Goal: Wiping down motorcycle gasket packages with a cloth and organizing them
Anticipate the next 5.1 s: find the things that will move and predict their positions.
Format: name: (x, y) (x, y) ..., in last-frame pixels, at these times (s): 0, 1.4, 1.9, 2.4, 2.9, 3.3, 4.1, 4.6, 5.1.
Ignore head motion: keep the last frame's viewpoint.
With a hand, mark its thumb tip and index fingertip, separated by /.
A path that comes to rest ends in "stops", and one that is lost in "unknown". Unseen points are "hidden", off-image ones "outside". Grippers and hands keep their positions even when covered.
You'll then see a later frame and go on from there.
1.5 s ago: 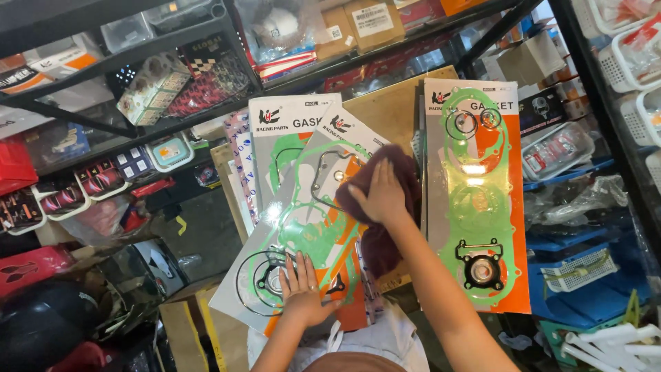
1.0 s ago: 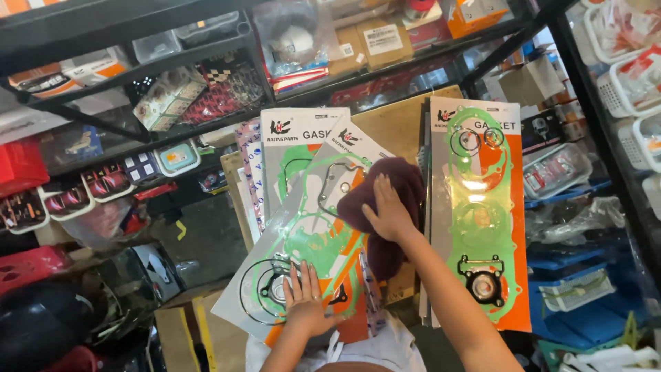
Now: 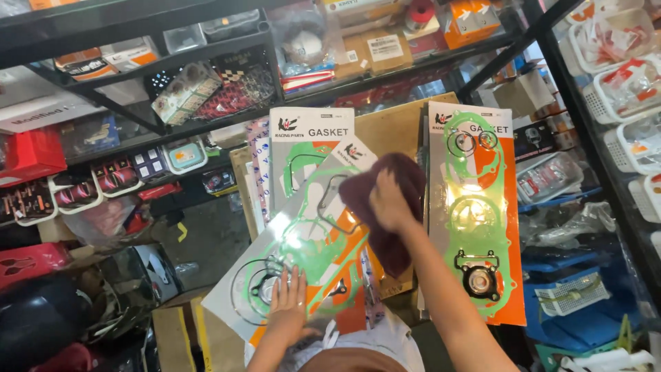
maroon cloth: (388, 207) (401, 230) (402, 257) (397, 237) (397, 251) (398, 228) (400, 234) (397, 224) (395, 244)
green gasket package with large black O-rings: (302, 238) (301, 262) (308, 263) (308, 268) (289, 271) (299, 272) stops
left hand: (315, 330)/(300, 273) (316, 309)/(315, 274) (345, 275)/(332, 246) (339, 287)/(337, 257) (327, 295)/(310, 280) (331, 294)/(325, 259) (331, 290)/(325, 254) stops
right hand: (374, 196)/(381, 175) (373, 231)/(389, 207) (371, 277)/(390, 249) (355, 235)/(379, 208) (354, 262)/(374, 231) (361, 228)/(384, 205) (363, 243)/(388, 219) (362, 222)/(387, 202) (356, 247)/(377, 220)

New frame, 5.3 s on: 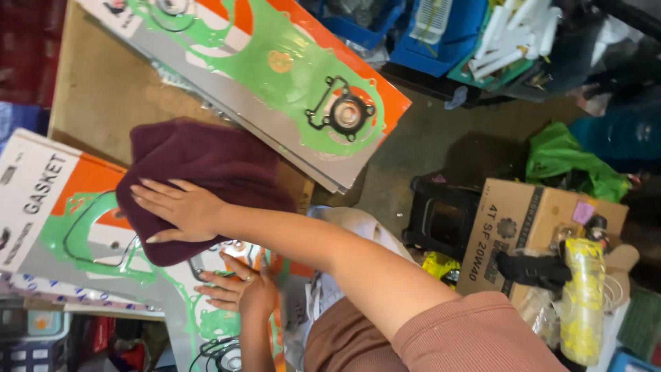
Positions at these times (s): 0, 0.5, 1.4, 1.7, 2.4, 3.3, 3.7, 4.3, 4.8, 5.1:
maroon cloth: (198, 184) (222, 193) (198, 199) (206, 196) (203, 201) (188, 193) (225, 185) (235, 176) (198, 191) (193, 183)
green gasket package with large black O-rings: (207, 289) (221, 280) (230, 286) (228, 283) (226, 286) (220, 294) (225, 295) (222, 299) (222, 292) (222, 293)
left hand: (265, 255)/(221, 254) (269, 251)/(241, 251) (263, 246)/(233, 237) (260, 243)/(237, 239) (256, 251)/(227, 242) stops
right hand: (160, 241)/(141, 195) (227, 250)/(198, 216) (184, 236)/(149, 209) (232, 244)/(201, 224) (233, 254)/(199, 235) (188, 234)/(154, 210) (243, 217)/(210, 196) (260, 216)/(227, 189) (210, 232)/(170, 225) (187, 212)/(158, 201)

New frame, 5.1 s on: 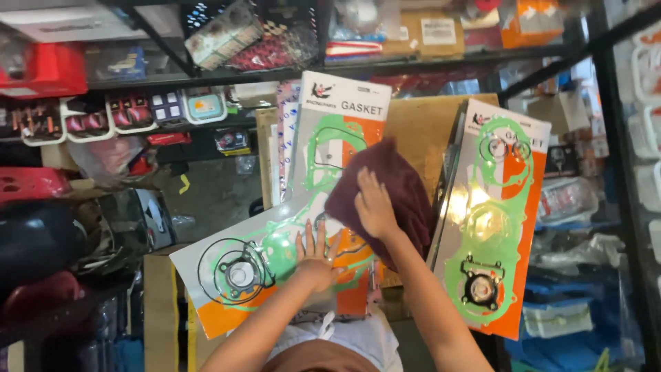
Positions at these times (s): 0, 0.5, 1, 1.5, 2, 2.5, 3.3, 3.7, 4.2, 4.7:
maroon cloth: (384, 198) (412, 204) (403, 202) (355, 201) (377, 195) (390, 210) (389, 214) (393, 230) (399, 221) (391, 233)
green gasket package with large black O-rings: (291, 246) (295, 248) (297, 251) (295, 248) (298, 249) (296, 248) (301, 244) (304, 239) (307, 243) (298, 241)
left hand: (342, 267)/(337, 235) (347, 266)/(342, 231) (350, 266)/(349, 233) (354, 269)/(343, 246) (347, 266)/(349, 240) (350, 271)/(343, 226) (347, 269)/(336, 217) (341, 269)/(337, 220) (355, 272)/(337, 219) (240, 254)/(205, 230)
right hand: (358, 199)/(359, 174) (392, 216)/(396, 199) (383, 214)/(382, 197) (314, 226)/(305, 207) (352, 216)/(343, 191) (360, 242)/(360, 211) (369, 245)/(372, 217) (345, 275)/(358, 243) (355, 245)/(374, 217) (369, 260)/(370, 242)

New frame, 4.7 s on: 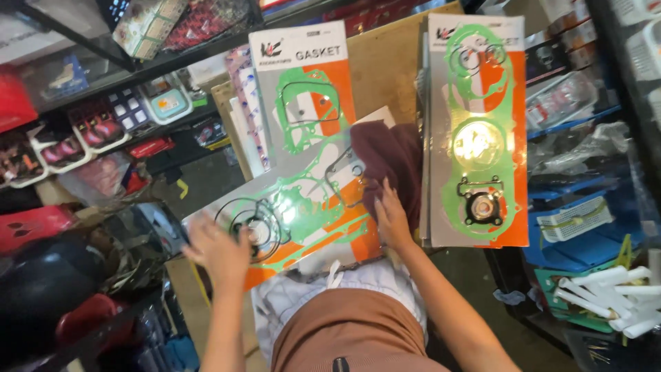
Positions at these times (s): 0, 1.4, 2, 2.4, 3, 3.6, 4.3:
maroon cloth: (388, 172) (361, 176) (340, 168) (352, 156) (385, 145) (460, 160) (366, 168)
green gasket package with large black O-rings: (302, 205) (313, 198) (309, 201) (311, 200) (309, 204) (306, 139) (354, 133)
left hand: (250, 230)/(211, 215) (242, 253)/(207, 253) (238, 255)/(199, 245) (239, 251)/(203, 243) (236, 256)/(220, 245) (263, 222)/(243, 220) (338, 244)/(327, 212)
right hand: (374, 203)/(371, 186) (320, 231)/(316, 193) (286, 218)/(286, 183) (286, 196)/(293, 159) (355, 158)/(354, 138) (467, 155)/(461, 153) (338, 197)/(335, 168)

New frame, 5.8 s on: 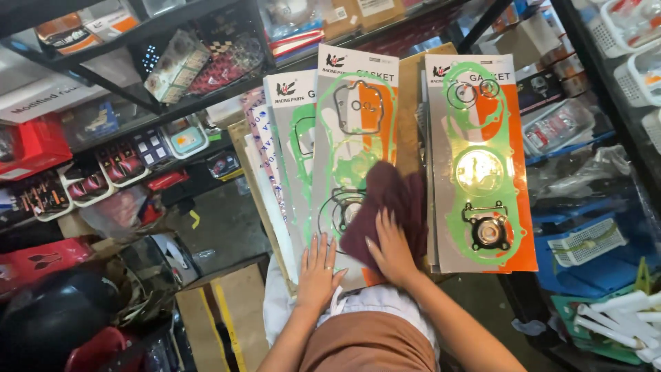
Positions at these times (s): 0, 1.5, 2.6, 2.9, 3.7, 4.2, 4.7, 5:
maroon cloth: (388, 217) (379, 231) (360, 187) (377, 185) (395, 250) (393, 277) (372, 286) (358, 291)
green gasket package with large black O-rings: (355, 165) (361, 164) (358, 160) (363, 164) (361, 172) (295, 225) (382, 195) (476, 155)
left hand: (345, 270)/(333, 240) (338, 277)/(334, 239) (317, 261)/(303, 241) (319, 237)/(306, 234) (298, 242)/(291, 244) (195, 315)/(191, 324) (270, 334)/(265, 336) (371, 348)/(369, 297)
right hand: (368, 243)/(379, 213) (366, 293)/(353, 264) (347, 200)/(349, 185) (363, 178)/(372, 174) (404, 252)/(402, 245) (348, 275)/(351, 249) (401, 233)/(397, 225) (521, 191)/(524, 187)

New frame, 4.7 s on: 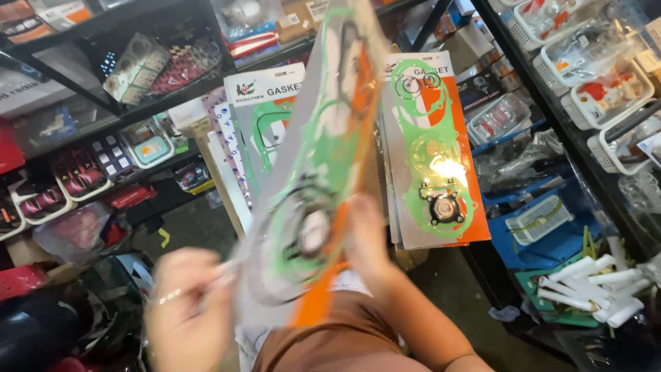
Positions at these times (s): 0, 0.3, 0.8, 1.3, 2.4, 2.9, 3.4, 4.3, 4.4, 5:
maroon cloth: (316, 228) (303, 231) (303, 231) (304, 228) (370, 178) (301, 173) (302, 197) (316, 172) (307, 183) (326, 170)
green gasket package with large black O-rings: (322, 155) (411, 131) (421, 143) (414, 138) stops
green gasket package with black rectangular seal: (271, 165) (271, 165) (271, 165) (271, 165) (258, 177) (271, 172) (256, 168) (264, 178) (266, 176) (253, 185)
left hand: (225, 284)/(220, 285) (327, 300)/(323, 256) (305, 299)/(303, 276) (289, 283)/(279, 288) (289, 246)/(275, 222) (312, 260)/(294, 228) (286, 211)/(256, 191) (291, 257)/(272, 224) (294, 256)/(268, 225) (257, 252)/(249, 218)
right hand: (351, 202)/(348, 198) (452, 159)/(455, 156) (452, 150)/(473, 137) (300, 276)/(285, 245) (413, 178)/(387, 179) (300, 185)/(305, 164) (293, 239)/(298, 214) (303, 224)/(303, 185) (296, 243)/(294, 204) (305, 214)/(310, 180)

